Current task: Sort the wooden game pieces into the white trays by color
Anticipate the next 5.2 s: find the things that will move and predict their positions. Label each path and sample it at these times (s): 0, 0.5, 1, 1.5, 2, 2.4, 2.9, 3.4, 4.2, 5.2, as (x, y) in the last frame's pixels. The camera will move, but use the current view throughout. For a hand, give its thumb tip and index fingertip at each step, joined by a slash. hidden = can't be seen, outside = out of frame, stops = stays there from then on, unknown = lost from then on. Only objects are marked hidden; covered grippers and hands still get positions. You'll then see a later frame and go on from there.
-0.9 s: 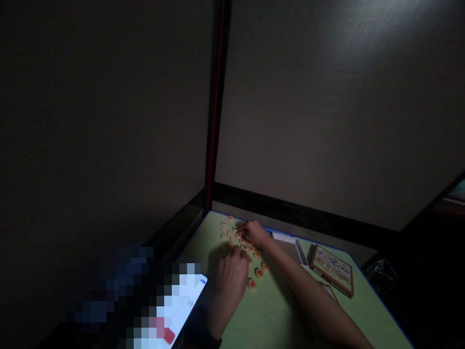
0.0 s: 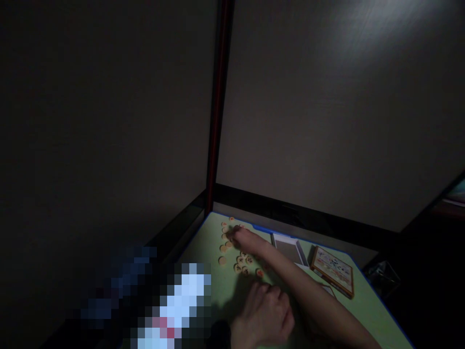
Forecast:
left hand: (287, 313)/(283, 308) (287, 315)/(284, 310) (287, 316)/(287, 314) (291, 320)/(287, 314) (293, 321)/(287, 315) (289, 318)/(286, 312) (293, 321)/(290, 318) (296, 326)/(290, 321) (297, 334)/(291, 328) (286, 335)/(289, 328)
right hand: (235, 240)/(230, 243) (241, 246)/(237, 246) (233, 247)/(225, 249) (235, 249)/(231, 253) (235, 251)/(227, 251) (231, 257)/(225, 260) (238, 262)/(231, 263) (226, 265)/(219, 259) (235, 273)/(229, 276) unknown

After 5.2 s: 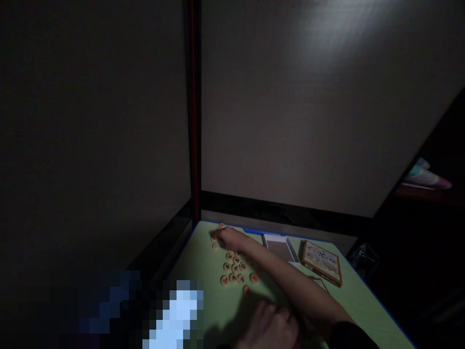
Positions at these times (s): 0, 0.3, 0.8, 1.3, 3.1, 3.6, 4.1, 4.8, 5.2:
left hand: (286, 339)/(288, 330) (286, 336)/(289, 330) (242, 264)/(244, 266) (214, 249)/(218, 249) (218, 239)/(221, 239) (217, 240)/(221, 240) (225, 227)/(228, 226) (236, 239)/(238, 238) (246, 255)/(242, 241)

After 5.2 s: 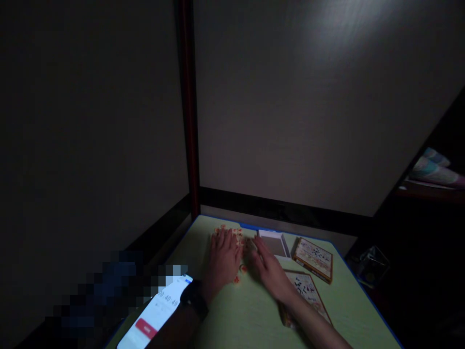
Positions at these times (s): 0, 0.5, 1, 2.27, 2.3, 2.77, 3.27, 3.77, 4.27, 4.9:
left hand: (238, 247)/(236, 235) (238, 271)/(235, 252) (235, 258)/(230, 243) (237, 261)/(234, 246) (237, 261)/(234, 246) (238, 260)/(233, 245) (237, 260)/(234, 246) (233, 259)/(232, 244) (233, 256)/(232, 243) (253, 280)/(258, 273)
right hand: (252, 254)/(250, 241) (243, 228)/(244, 227) unknown

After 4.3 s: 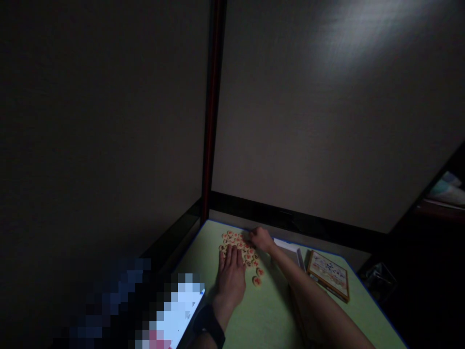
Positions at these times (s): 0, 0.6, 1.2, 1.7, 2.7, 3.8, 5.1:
left hand: (243, 266)/(241, 252) (267, 294)/(271, 286) (247, 279)/(253, 278) (238, 273)/(242, 269) (237, 272)/(233, 273) stops
right hand: (250, 235)/(248, 240) (297, 308)/(290, 286) (305, 302)/(295, 287) (287, 290)/(281, 291) (263, 274)/(256, 276) (254, 261)/(248, 259) (304, 319)/(296, 296)

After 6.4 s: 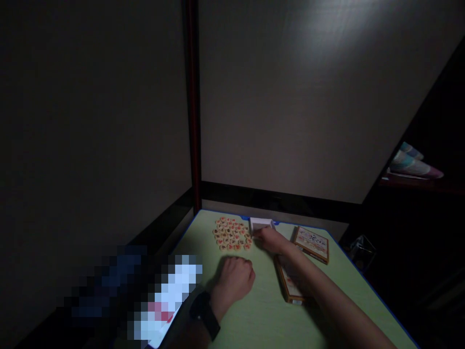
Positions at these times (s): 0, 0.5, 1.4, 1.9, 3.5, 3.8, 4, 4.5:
orange-edged printed box lid: (298, 279) (298, 279) (298, 279) (298, 279) (298, 279) (298, 279) (297, 279) (283, 289)
right hand: (262, 242)/(251, 243) (257, 241)/(246, 242) (266, 244)/(254, 243) (258, 246)/(252, 245) (262, 252)/(259, 251) (311, 310)/(284, 261) (300, 318)/(279, 262) (275, 325)/(263, 263)

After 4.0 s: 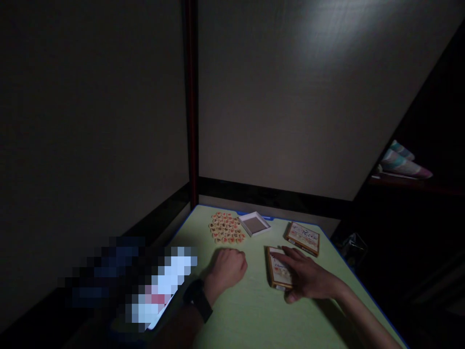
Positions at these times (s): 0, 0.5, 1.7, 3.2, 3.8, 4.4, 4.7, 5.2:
orange-edged printed box lid: (286, 268) (269, 273) (320, 283) stops
white tray filled with wooden pieces: hidden (269, 296) (269, 296) (263, 281) (260, 246) (217, 216) stops
right hand: (290, 306)/(272, 254) (265, 309)/(256, 254) (263, 333)/(250, 260) (255, 314)/(244, 271) (251, 271)/(244, 240) (210, 210)/(206, 207) (226, 201)/(222, 204) (204, 217)/(205, 209)

